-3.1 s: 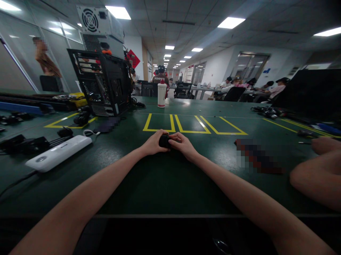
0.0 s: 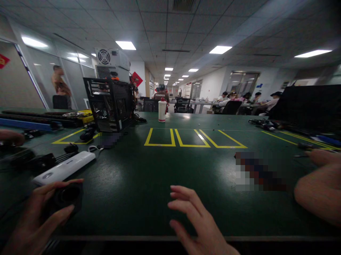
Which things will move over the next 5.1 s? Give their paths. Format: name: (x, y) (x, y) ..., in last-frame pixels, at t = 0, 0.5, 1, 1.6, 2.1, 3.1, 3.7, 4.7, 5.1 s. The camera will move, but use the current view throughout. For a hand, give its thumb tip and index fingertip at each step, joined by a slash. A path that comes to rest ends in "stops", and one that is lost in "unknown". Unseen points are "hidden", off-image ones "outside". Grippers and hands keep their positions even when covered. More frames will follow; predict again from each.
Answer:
small black camera module: hidden (70, 186) (164, 154) (166, 154) stops
right hand: (177, 224)/(168, 209) (216, 192)/(209, 185) (170, 157)/(168, 154) (170, 159)/(168, 151) (171, 157)/(169, 151) (170, 160)/(170, 154) (170, 159)/(169, 153) (171, 157)/(171, 155) (170, 158)/(169, 153)

